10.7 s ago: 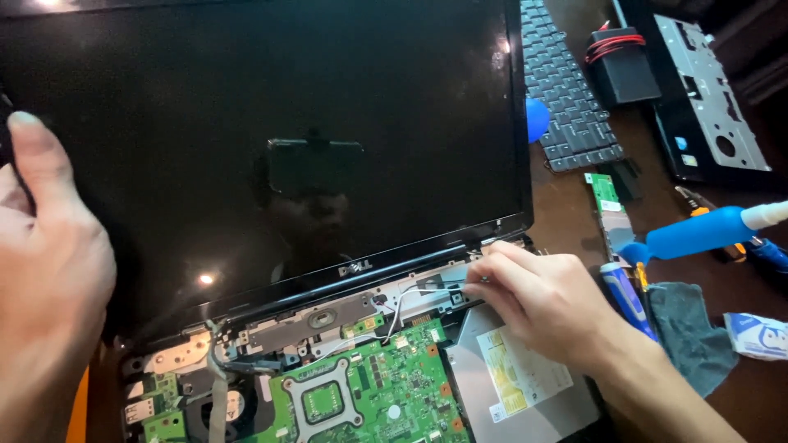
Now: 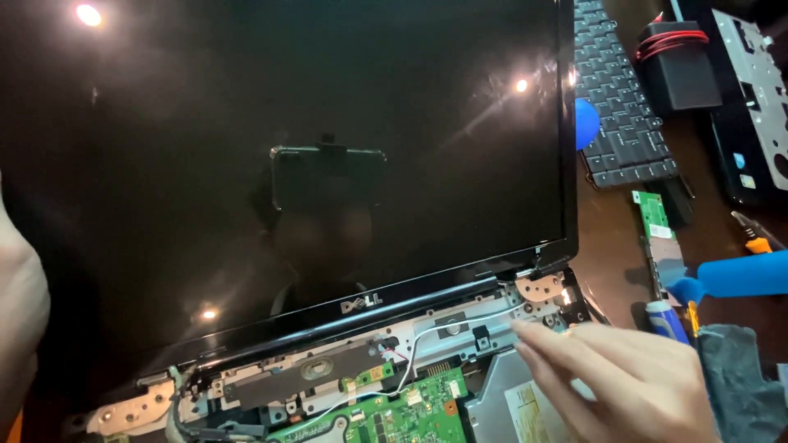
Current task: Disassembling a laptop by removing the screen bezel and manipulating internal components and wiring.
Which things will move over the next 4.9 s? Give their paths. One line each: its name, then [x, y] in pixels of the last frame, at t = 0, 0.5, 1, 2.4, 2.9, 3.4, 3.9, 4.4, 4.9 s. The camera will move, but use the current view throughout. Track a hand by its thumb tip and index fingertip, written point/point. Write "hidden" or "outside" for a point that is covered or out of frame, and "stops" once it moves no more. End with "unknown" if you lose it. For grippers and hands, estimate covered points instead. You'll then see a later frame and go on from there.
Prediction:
long black speaker module: [308, 373] [308, 373] [308, 373] [308, 373] [308, 373] [308, 373] [308, 373] [324, 404] [367, 295]
white and black antenna wires: [416, 338] [423, 338] [416, 346] [419, 346] [415, 336] [418, 349] [413, 382] stops
right hand: [521, 365]/[515, 324] [496, 326]/[503, 304] [445, 365]/[431, 333] [458, 345]/[454, 341] [435, 336]/[445, 334] [434, 372]/[446, 342] [393, 367]/[393, 360] [359, 404]/[373, 385] [389, 335]/[333, 258]

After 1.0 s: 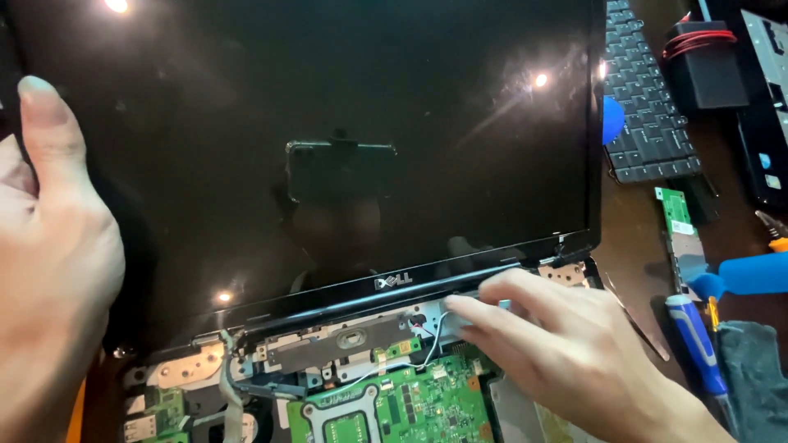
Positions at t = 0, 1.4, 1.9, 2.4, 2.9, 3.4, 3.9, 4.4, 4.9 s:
long black speaker module: [341, 342] [341, 342] [341, 342] [341, 342] [341, 342] [356, 370] [402, 269] [483, 281] [544, 311]
white and black antenna wires: [441, 320] [444, 318] [442, 306] [444, 321] [440, 347] stops
right hand: [468, 338]/[456, 307] [482, 318]/[478, 313] [463, 305]/[471, 304] [459, 341]/[471, 314] [425, 328]/[425, 322] [390, 365]/[402, 350] [423, 299]/[375, 226] [488, 292]/[498, 208] [566, 305]/[591, 269]

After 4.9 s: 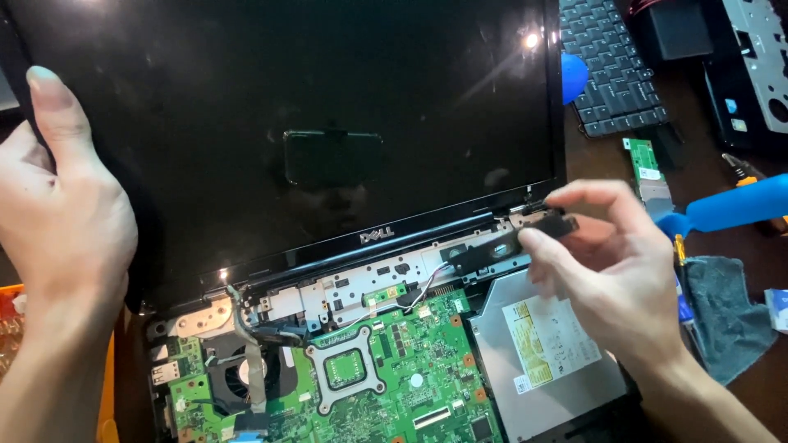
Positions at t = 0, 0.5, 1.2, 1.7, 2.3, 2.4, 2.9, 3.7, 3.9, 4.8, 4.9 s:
Dell laptop screen assembly: [295, 101] [294, 101] [295, 101] [295, 102] [294, 101] [294, 97] [308, 93] [306, 86] [298, 88] [322, 92] [323, 98]
long black speaker module: [507, 245] [495, 264] [479, 250] [487, 244] [486, 242] [486, 245] [465, 253] [485, 257] stops
short black speaker module: [278, 333] [278, 333] [278, 333] [278, 333] [278, 333] [278, 333] [278, 333] [288, 285] [300, 281] [300, 297] [296, 289]
left hand: [45, 82]/[85, 171] [42, 80]/[80, 173] [43, 83]/[73, 177] [41, 83]/[84, 171] [39, 78]/[71, 176] [36, 75]/[59, 181] [38, 79]/[60, 189] [20, 96]/[63, 100] [8, 91]/[103, 158] [21, 94]/[106, 155] [22, 93]/[103, 158]
right hand: [527, 239]/[548, 205] [521, 267]/[523, 251] [493, 251]/[511, 231] [494, 240]/[526, 214] [495, 241]/[524, 216] [500, 245]/[524, 219] [479, 308]/[486, 254] [269, 306]/[285, 293] [283, 299]/[283, 283] [313, 340]/[306, 313] [306, 332]/[319, 325]

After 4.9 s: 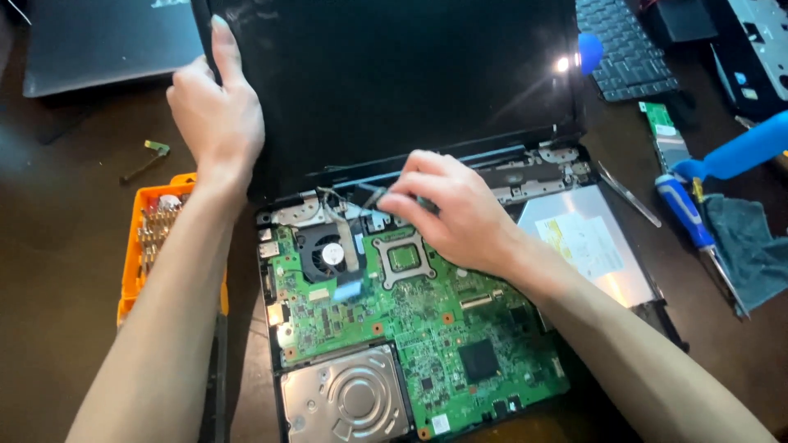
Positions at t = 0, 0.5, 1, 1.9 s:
Dell laptop screen assembly: [396, 47] [395, 44] [385, 60] [367, 59]
short black speaker module: [367, 198] [372, 200] [368, 211] [363, 229]
left hand: [218, 27]/[241, 90] [221, 30]/[246, 88] [224, 22]/[238, 95] [213, 26]/[217, 110]
right hand: [383, 204]/[389, 210] [379, 195]/[390, 214] [400, 224]/[374, 216] [626, 170]/[633, 158]

